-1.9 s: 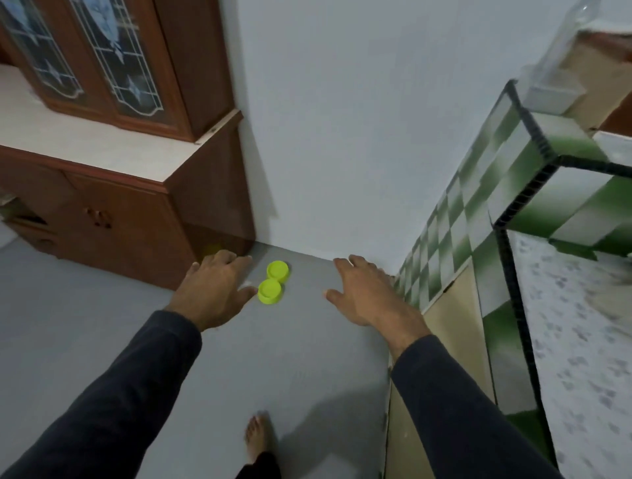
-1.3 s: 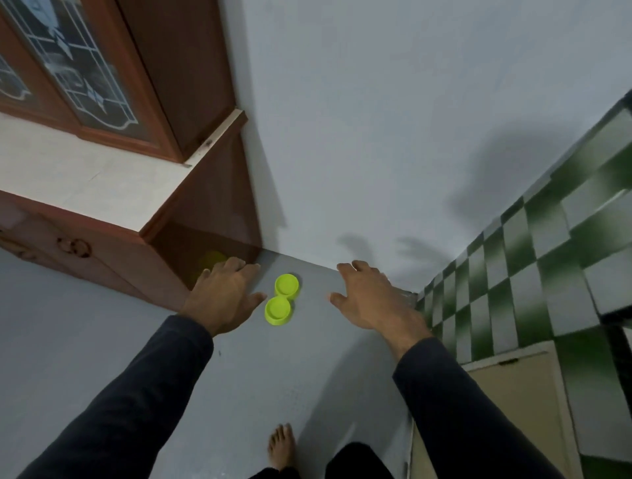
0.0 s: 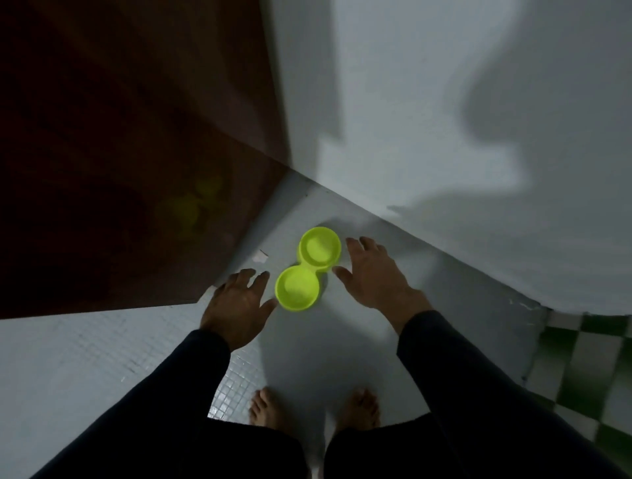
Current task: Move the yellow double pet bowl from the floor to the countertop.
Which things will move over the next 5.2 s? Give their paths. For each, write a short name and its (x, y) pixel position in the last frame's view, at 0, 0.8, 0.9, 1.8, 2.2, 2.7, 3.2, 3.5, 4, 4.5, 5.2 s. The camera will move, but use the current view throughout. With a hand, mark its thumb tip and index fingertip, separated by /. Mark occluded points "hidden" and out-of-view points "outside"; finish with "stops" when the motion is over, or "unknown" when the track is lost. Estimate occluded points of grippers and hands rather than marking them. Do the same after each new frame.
yellow double pet bowl: (308, 269) (308, 268) (308, 268) (307, 267) (305, 266) (308, 260) (314, 254) (325, 243) (393, 212) hidden hidden
left hand: (275, 301)/(265, 273) (284, 292)/(269, 279) (285, 291)/(272, 280) (271, 279)/(270, 265) (266, 260)/(266, 249) (258, 246)/(265, 246) (262, 237)/(272, 238) (260, 220)/(272, 220) (239, 102)/(255, 140) unknown
right hand: (335, 266)/(352, 237) (329, 252)/(346, 237) (330, 250)/(347, 236) (339, 249)/(341, 240) (350, 239)/(348, 249) (359, 240)/(351, 249) (369, 234)/(359, 245) (397, 219)/(383, 224) (602, 149)/(540, 177) unknown

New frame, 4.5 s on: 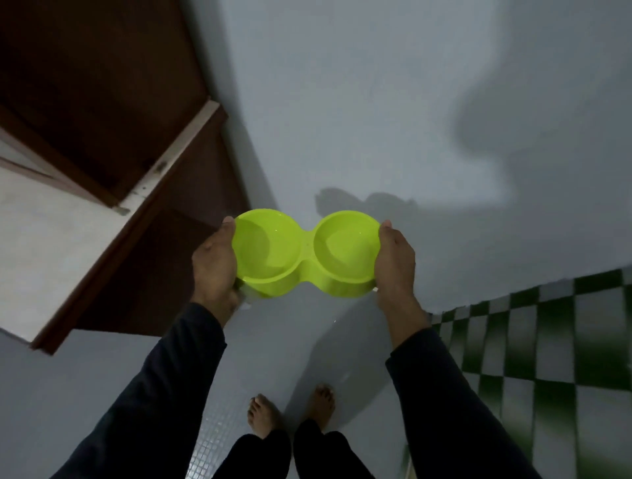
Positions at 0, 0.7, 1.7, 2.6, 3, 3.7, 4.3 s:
yellow double pet bowl: (307, 253) (370, 201) outside hidden hidden hidden hidden
left hand: (232, 218)/(244, 230) (278, 129)/(277, 161) (594, 274)/(543, 256) unknown
right hand: (389, 222)/(374, 232) (503, 173)/(484, 175) unknown

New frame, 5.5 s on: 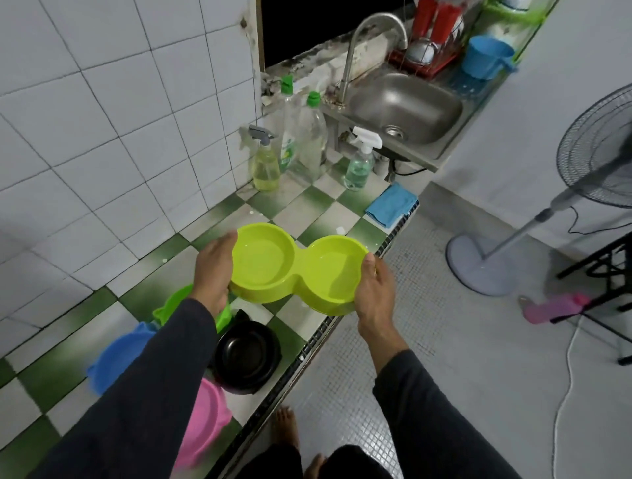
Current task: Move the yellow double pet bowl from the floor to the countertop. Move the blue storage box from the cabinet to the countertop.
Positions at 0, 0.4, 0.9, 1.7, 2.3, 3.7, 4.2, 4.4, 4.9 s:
left hand: (233, 230)/(236, 233) (241, 229)/(243, 231) (249, 231)/(256, 230) (256, 238)/(263, 232) (255, 241)/(258, 231) (275, 282)/(258, 261) (294, 395)/(266, 379) outside/(245, 461) outside
right hand: (373, 255)/(367, 252) (361, 254)/(355, 253) (348, 269)/(344, 267) (346, 276)/(344, 272) (346, 275)/(342, 273) (344, 279)/(352, 253) (351, 337)/(349, 300) (343, 386)/(337, 341) outside

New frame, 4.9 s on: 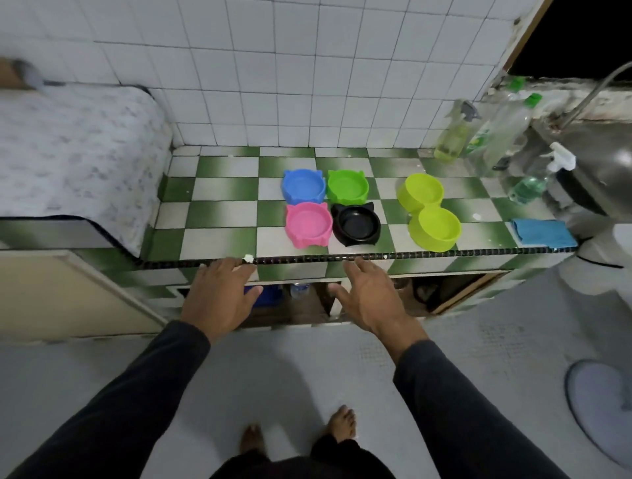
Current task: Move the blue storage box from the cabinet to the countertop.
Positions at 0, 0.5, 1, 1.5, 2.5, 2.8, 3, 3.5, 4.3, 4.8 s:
blue storage box: (265, 295) (265, 295) (265, 295) (265, 295) (265, 295) (247, 291) (247, 291) (248, 291) (242, 319) (231, 336)
left hand: (259, 287)/(253, 268) (202, 324)/(198, 310) (211, 334)/(205, 317) (231, 321)/(224, 312) (238, 292)/(232, 282) (238, 285)/(231, 274) (239, 283)/(232, 273) (240, 281)/(233, 271) (233, 316)/(225, 305) (218, 340)/(210, 325)
right hand: (332, 285)/(346, 265) (268, 317)/(286, 296) (260, 319)/(273, 302) (263, 316)/(272, 303) (266, 287)/(275, 276) (267, 281)/(274, 269) (266, 280)/(273, 269) (268, 281)/(273, 269) (265, 312)/(270, 300) (263, 333)/(271, 316)

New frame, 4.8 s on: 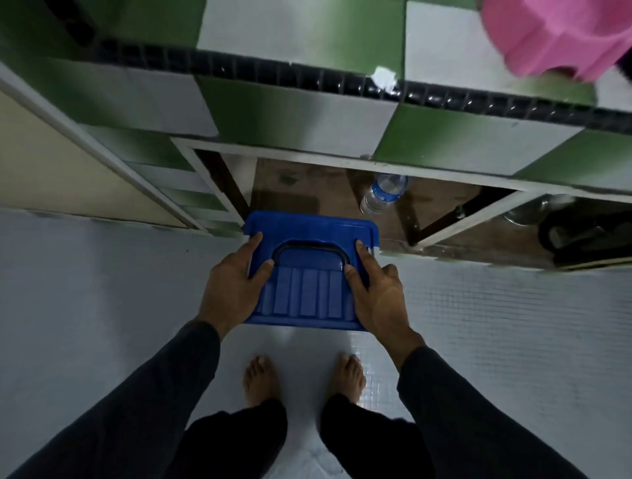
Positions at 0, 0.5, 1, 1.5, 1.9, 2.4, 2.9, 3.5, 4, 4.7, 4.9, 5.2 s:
blue storage box: (309, 270) (286, 244) hidden hidden hidden outside outside outside outside outside stops
left hand: (268, 262)/(254, 232) (204, 234)/(180, 170) unknown
right hand: (351, 265)/(366, 237) (393, 238)/(416, 181) unknown

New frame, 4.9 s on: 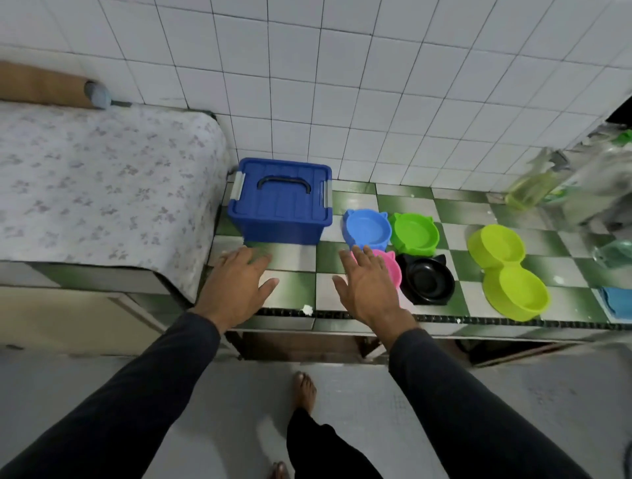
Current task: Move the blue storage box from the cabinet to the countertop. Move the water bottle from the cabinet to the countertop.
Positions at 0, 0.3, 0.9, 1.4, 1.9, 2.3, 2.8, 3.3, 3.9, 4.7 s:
clear water bottle with blue label: hidden (342, 333) (342, 333) (342, 333) (342, 333) (342, 333) (342, 333) (340, 327) (341, 326) (346, 361)
left hand: (274, 280)/(267, 256) (280, 342)/(274, 311) (345, 412)/(327, 377) (355, 411)/(331, 375) (335, 382)/(321, 365) (327, 364)/(318, 351) (334, 353)/(324, 330) (346, 340)/(337, 317) (345, 333)/(338, 314) (350, 373)/(338, 350)
right hand: (336, 276)/(344, 250) (353, 338)/(359, 310) (405, 406)/(407, 373) (394, 395)/(399, 368) (360, 373)/(364, 358) (347, 359)/(352, 348) (345, 333)/(355, 317) (332, 318)/(340, 300) (332, 317)/(339, 306) (336, 351)/(341, 341)

